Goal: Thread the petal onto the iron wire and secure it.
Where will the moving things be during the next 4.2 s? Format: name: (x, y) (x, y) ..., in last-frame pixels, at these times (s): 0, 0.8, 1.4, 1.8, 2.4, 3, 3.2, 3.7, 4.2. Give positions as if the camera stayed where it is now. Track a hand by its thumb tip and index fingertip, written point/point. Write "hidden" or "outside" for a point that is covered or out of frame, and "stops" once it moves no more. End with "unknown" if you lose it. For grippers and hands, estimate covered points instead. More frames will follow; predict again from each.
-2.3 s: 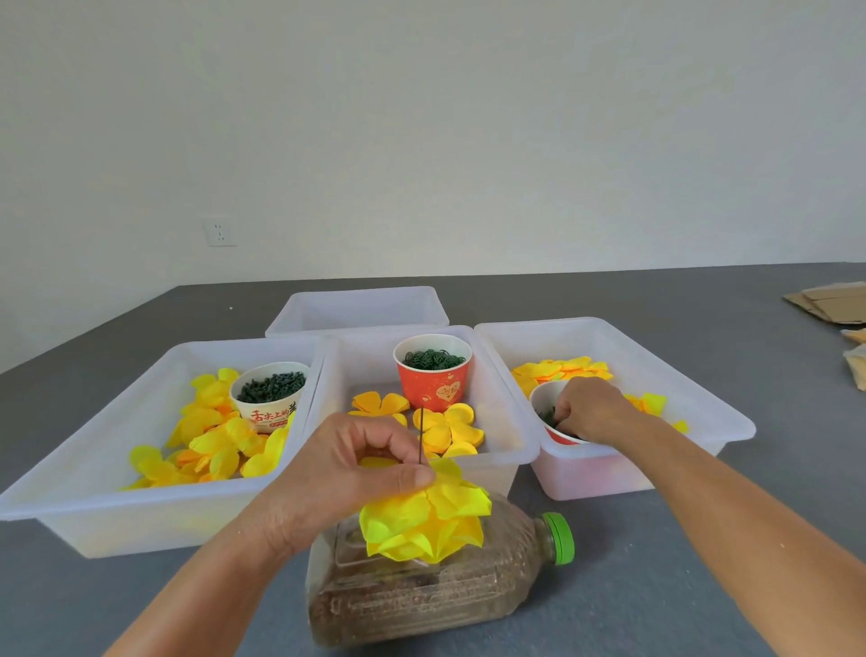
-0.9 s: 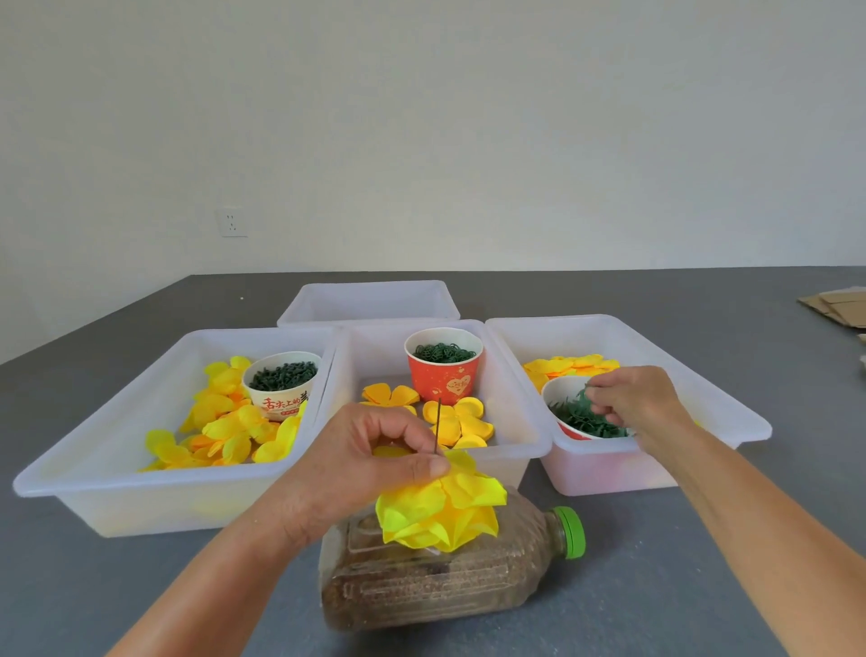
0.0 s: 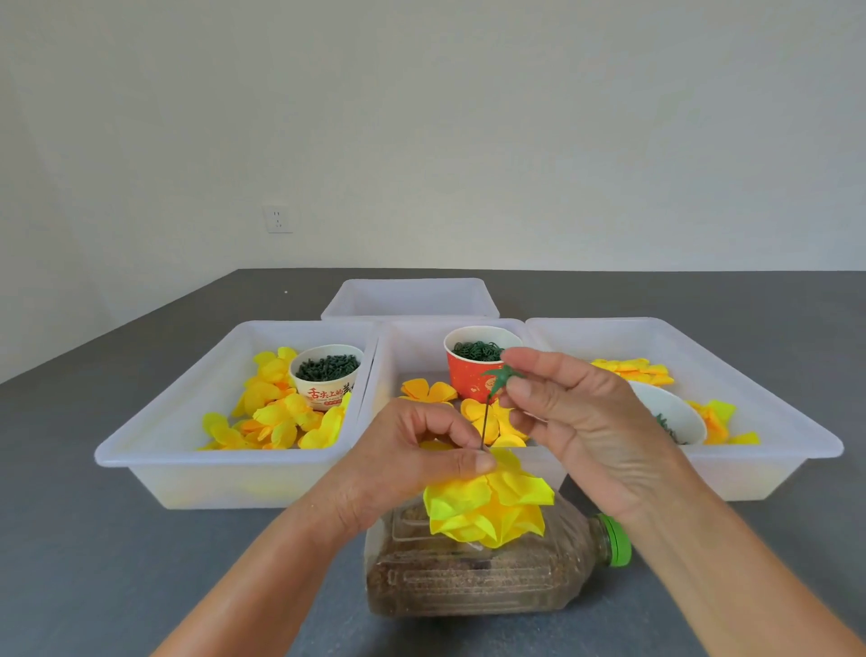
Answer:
green star-shaped plastic calyx: (502, 377) (480, 391) (479, 395) (479, 399) (477, 404) (473, 450) (473, 455) (479, 456) (479, 459)
left hand: (495, 466)/(483, 464) (495, 468)/(483, 464) (493, 467)/(484, 465) (493, 465)/(484, 463) (493, 464)/(483, 463) (465, 459)/(477, 447) (463, 461)/(471, 450) (477, 456)/(478, 442) (481, 467)/(485, 443)
right hand: (521, 399)/(498, 361) (494, 400)/(477, 377) (498, 411)/(478, 380) (476, 409)/(482, 392) (476, 415)/(480, 397) (474, 463)/(474, 443) (469, 465)/(472, 451) (471, 459)/(473, 451) (476, 459)/(467, 444)

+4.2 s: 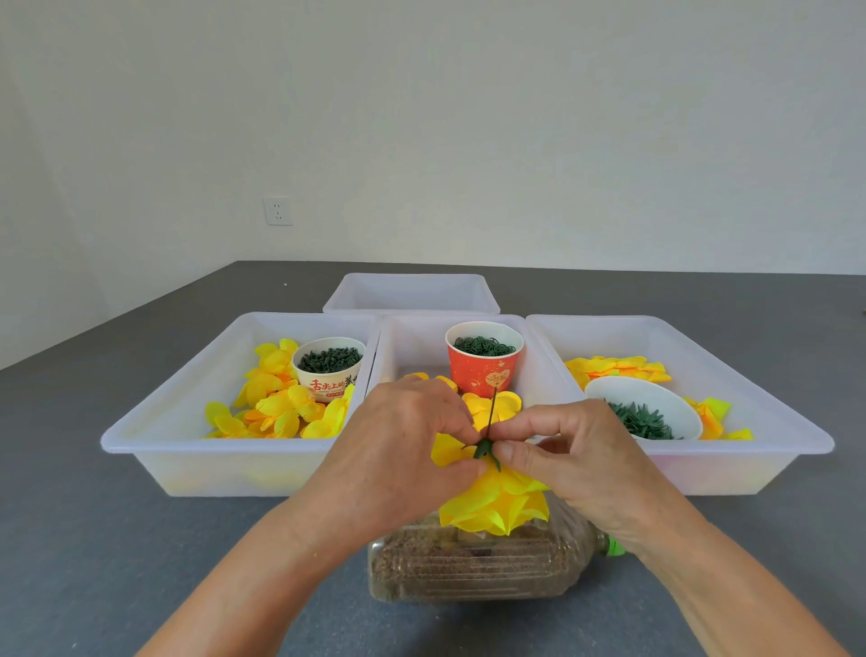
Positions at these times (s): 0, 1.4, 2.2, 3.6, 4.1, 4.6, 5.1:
yellow fabric flower: (492, 490) (488, 492) (489, 503) (481, 504) stops
green star-shaped plastic calyx: (484, 450) (484, 452) (485, 467) (481, 467) (479, 460) stops
left hand: (486, 457)/(490, 435) (474, 440)/(476, 447) (480, 457)/(487, 464) (482, 462)/(478, 465) (473, 473)/(482, 456) (485, 461)/(485, 452) (502, 419)/(497, 430)
right hand: (482, 449)/(474, 434) (485, 441)/(483, 442) (470, 467)/(480, 473) (475, 458)/(482, 470) (473, 469)/(482, 466) (473, 470)/(480, 464) (465, 459)/(480, 469)

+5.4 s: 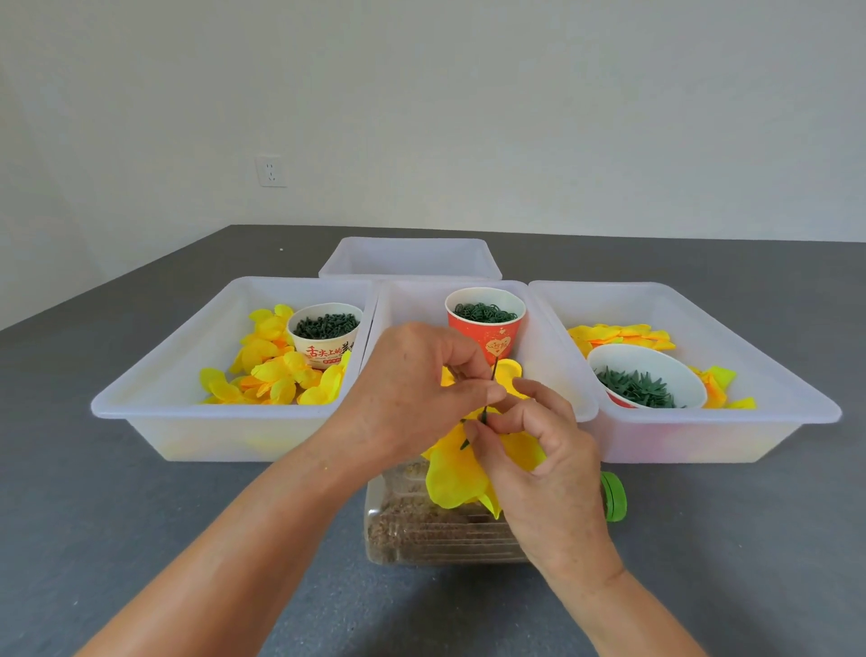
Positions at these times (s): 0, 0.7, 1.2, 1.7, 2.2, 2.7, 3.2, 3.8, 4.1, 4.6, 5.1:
yellow fabric flower: (476, 465) (473, 455) (470, 459) (478, 463) (477, 464) (484, 465) (479, 463) (479, 463) (474, 456) (471, 458) (475, 445)
left hand: (504, 386)/(496, 396) (505, 385)/(497, 398) (505, 386)/(491, 397) (498, 387)/(490, 401) (499, 389)/(496, 404) (486, 423)/(483, 411) (479, 420)/(477, 420) (479, 425)/(477, 422) (389, 397)/(405, 394) (437, 410)/(447, 425) (405, 410)/(421, 414)
right hand: (461, 424)/(475, 430) (470, 413)/(491, 439) (464, 413)/(475, 425) (468, 432)/(459, 426) (468, 434)/(464, 431) (483, 434)/(475, 422) (480, 427)/(479, 434) (478, 429)/(480, 434) (459, 415)/(469, 432) (460, 425)/(468, 437) (469, 402)/(471, 407)

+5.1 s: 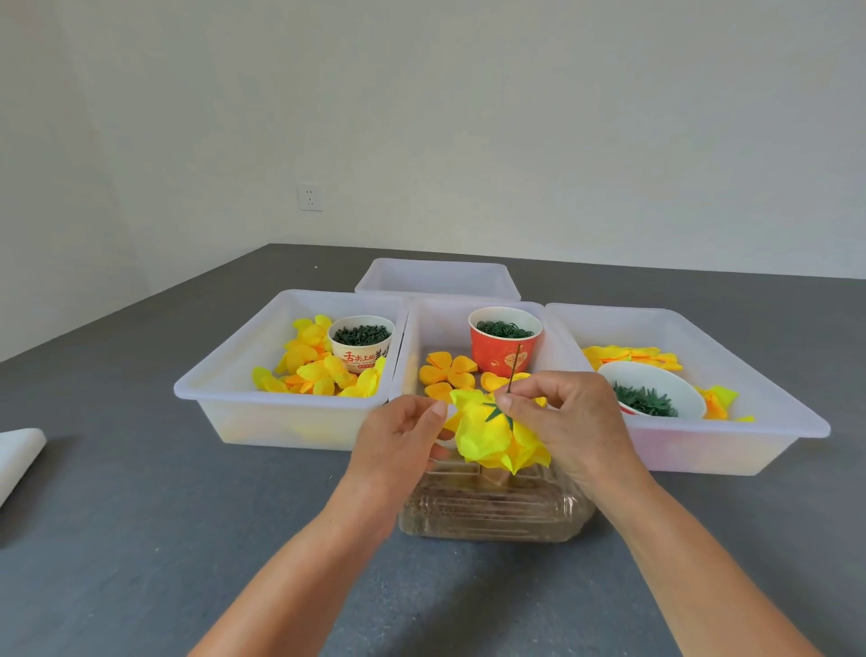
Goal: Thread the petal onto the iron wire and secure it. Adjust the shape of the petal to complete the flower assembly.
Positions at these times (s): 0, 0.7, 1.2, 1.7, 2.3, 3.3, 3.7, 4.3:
yellow fabric flower: (497, 432) (502, 392) (506, 386) (524, 331) (546, 302) (467, 286) (470, 298) (473, 305)
green star-shaped plastic calyx: (499, 410) (508, 369) (510, 363) (533, 307) hidden hidden hidden hidden
left hand: (439, 401)/(451, 406) (515, 432)/(513, 422) (507, 421)/(515, 410) (509, 421)/(509, 419) (497, 297)/(504, 319) (441, 287)/(445, 289) (444, 302)/(450, 302) (444, 295)/(444, 295)
right hand: (493, 396)/(495, 399) (501, 354)/(503, 357) (505, 345)/(505, 349) (531, 293)/(530, 298) (535, 317)/(534, 317) (468, 297)/(465, 303) (472, 310)/(468, 310) (481, 316)/(478, 313)

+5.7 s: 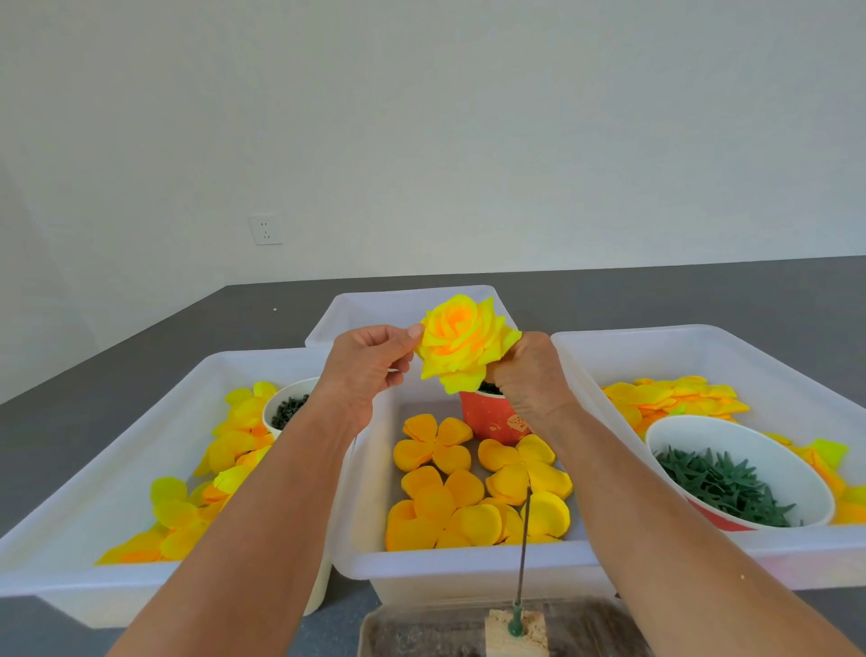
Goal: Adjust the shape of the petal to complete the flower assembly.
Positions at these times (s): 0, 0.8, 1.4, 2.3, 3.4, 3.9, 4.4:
left hand: (420, 326)/(417, 346) (417, 322)/(429, 330) (408, 314)/(423, 334) (415, 336)/(415, 330) (409, 332)/(409, 317) (420, 345)/(423, 333) (423, 322)/(425, 350)
right hand: (470, 354)/(476, 353) (461, 363)/(461, 354) (459, 362)/(457, 353) (462, 357)/(466, 348) (458, 358)/(466, 347) (459, 358)/(468, 350) (470, 351)/(475, 346)

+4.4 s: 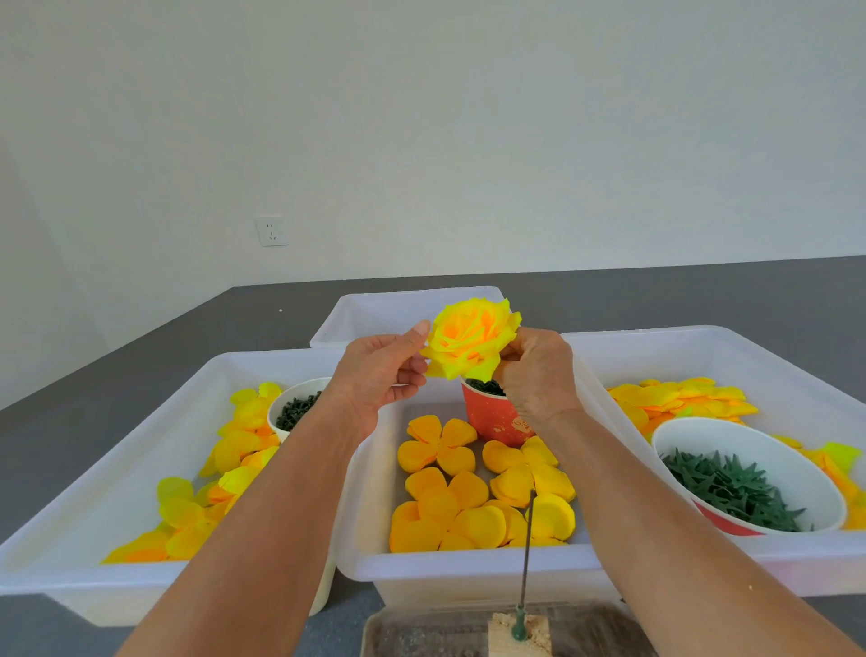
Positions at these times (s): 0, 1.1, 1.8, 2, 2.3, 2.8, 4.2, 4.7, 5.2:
yellow fabric flower: (471, 339) (463, 327) (453, 352) (450, 358) (451, 355) (445, 352) (400, 272) (396, 324) (396, 324)
left hand: (426, 323)/(429, 351) (409, 317)/(417, 337) (418, 346)/(422, 350) (419, 348)/(422, 350) (413, 340)/(423, 342) (412, 327)/(417, 357) (396, 311)/(412, 330) (401, 318)/(415, 340) (371, 328)/(390, 347)
right hand: (474, 352)/(479, 347) (463, 355)/(466, 351) (460, 360)/(459, 354) (456, 365)/(455, 360) (460, 371)/(463, 366) (456, 372)/(458, 366) (430, 289)/(433, 295) (426, 321)/(427, 313) (403, 346)/(398, 349)

